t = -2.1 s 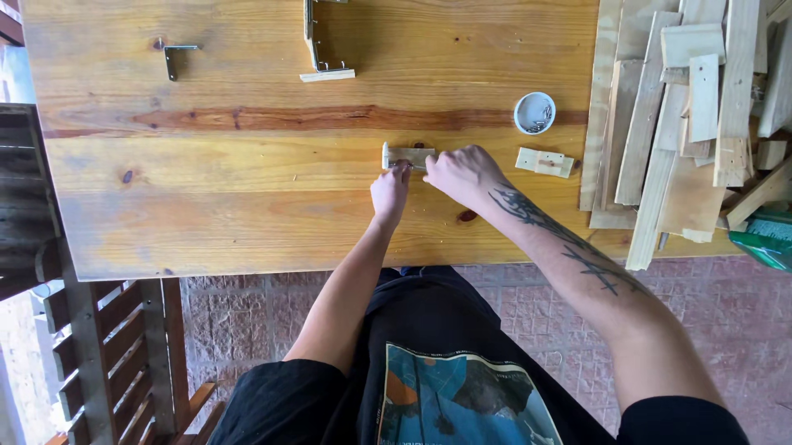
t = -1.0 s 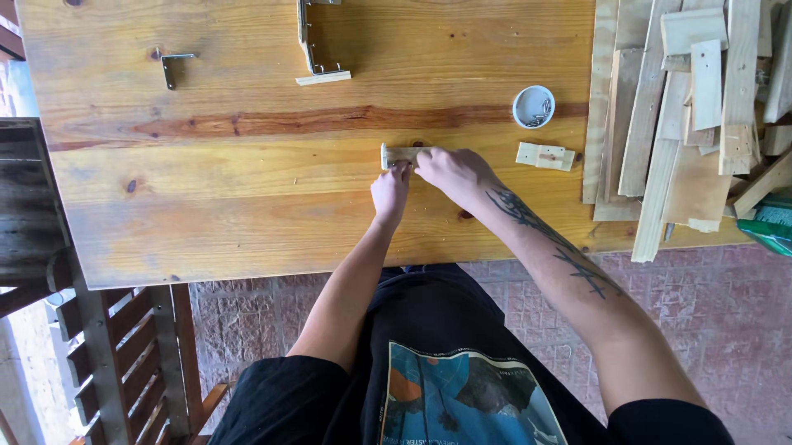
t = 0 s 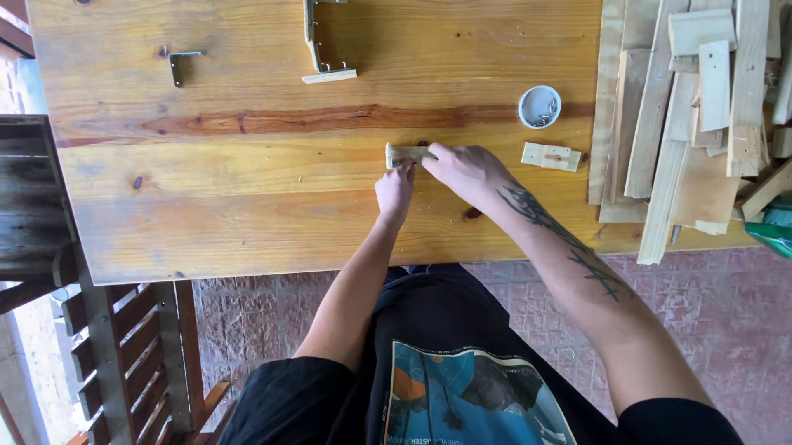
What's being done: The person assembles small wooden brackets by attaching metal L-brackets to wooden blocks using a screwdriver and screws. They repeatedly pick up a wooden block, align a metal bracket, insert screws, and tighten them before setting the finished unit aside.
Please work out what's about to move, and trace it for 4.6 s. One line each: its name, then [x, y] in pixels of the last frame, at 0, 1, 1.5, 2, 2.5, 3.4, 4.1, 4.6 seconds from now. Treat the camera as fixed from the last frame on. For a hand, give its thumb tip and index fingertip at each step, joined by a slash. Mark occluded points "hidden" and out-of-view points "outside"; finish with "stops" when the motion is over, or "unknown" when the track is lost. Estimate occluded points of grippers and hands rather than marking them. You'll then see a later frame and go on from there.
L-shaped wooden block assembly with metal bracket: [407, 153] [407, 152] [407, 152] [414, 152] [410, 172] stops
screwdriver with black and green handle: hidden hidden hidden [446, 169] [497, 189] [506, 189] stops
left hand: [414, 166]/[412, 166] [412, 163]/[413, 160] [413, 163]/[413, 160] [413, 162]/[414, 159] [403, 184]/[407, 173] [404, 211]/[403, 173] stops
right hand: [443, 173]/[444, 164] [443, 163]/[445, 162] [446, 173]/[440, 170] [452, 171]/[456, 167] [493, 206]/[504, 202] [544, 109]/[539, 112] [547, 111]/[549, 109] [408, 174]/[408, 169]

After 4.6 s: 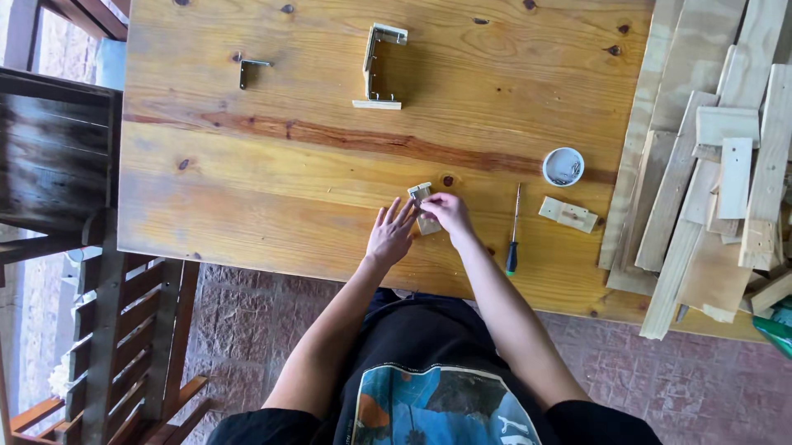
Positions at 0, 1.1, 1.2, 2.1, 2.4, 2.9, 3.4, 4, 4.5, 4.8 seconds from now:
screwdriver with black and green handle: [514, 237] [514, 237] [514, 237] [514, 237] [514, 238] [453, 217] [444, 213] hidden hidden hidden
left hand: [411, 238]/[419, 211] [410, 214]/[411, 202] [413, 212]/[413, 201] [415, 205]/[415, 202] stops
right hand: [420, 205]/[422, 201] [414, 202]/[416, 201] [414, 203]/[416, 202] [456, 212]/[477, 209] [510, 249]/[521, 250] [470, 227]/[460, 219] [465, 222]/[452, 216] [442, 206]/[438, 210] [429, 206]/[432, 207] [425, 214]/[425, 214]

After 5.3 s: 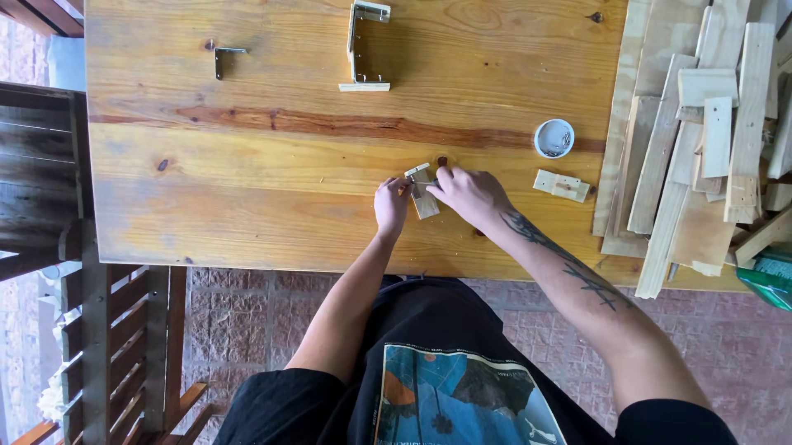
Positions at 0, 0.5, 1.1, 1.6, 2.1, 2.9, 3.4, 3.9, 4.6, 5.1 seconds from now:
screwdriver with black and green handle: [433, 184] [425, 182] [424, 182] [423, 182] [425, 182] [427, 181] [427, 181] [511, 214] [505, 203] [505, 203]
left hand: [411, 186]/[410, 183] [411, 187]/[410, 183] [412, 187]/[409, 185] [413, 189]/[407, 184] [414, 188]/[408, 186] [412, 188]/[407, 185] [413, 187]/[407, 186] [406, 189]/[404, 184] [417, 205]/[412, 188] [418, 191]/[418, 184]
right hand: [432, 190]/[446, 179] [432, 192]/[439, 186] [436, 187]/[432, 183] [424, 189]/[429, 173] [437, 187]/[439, 188] [443, 182]/[440, 182] [442, 184]/[441, 185] [511, 229]/[520, 229] [437, 204]/[441, 181] [434, 190]/[438, 197]

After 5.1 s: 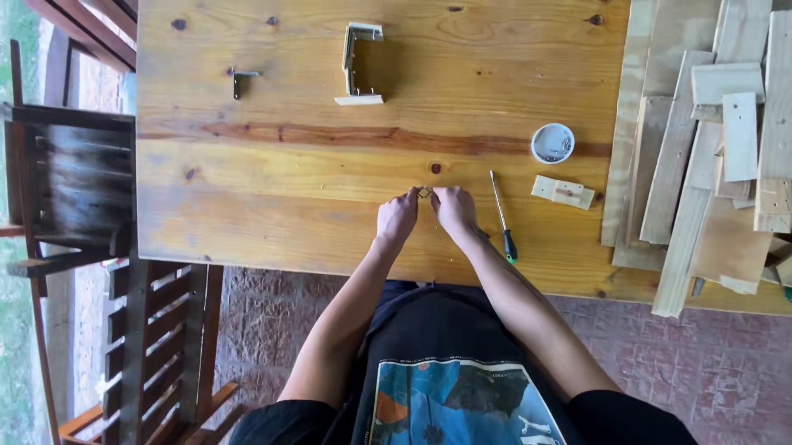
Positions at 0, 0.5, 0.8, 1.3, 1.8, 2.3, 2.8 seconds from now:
L-shaped wooden block assembly with metal bracket: [423, 192] [426, 54] [423, 12] [422, 14] [412, 12] [404, 25] [404, 25]
left hand: [415, 197]/[416, 190] [394, 65]/[404, 49] [385, 4]/outside [390, 8]/[411, 2] [395, 18]/outside [451, 148]/[456, 141] [548, 210]/[561, 183]
right hand: [430, 195]/[435, 202] [449, 62]/[449, 74] [443, 25]/[442, 38] [438, 25]/[439, 39] [423, 22]/[434, 38] [451, 145]/[452, 155] [571, 208]/[580, 189]

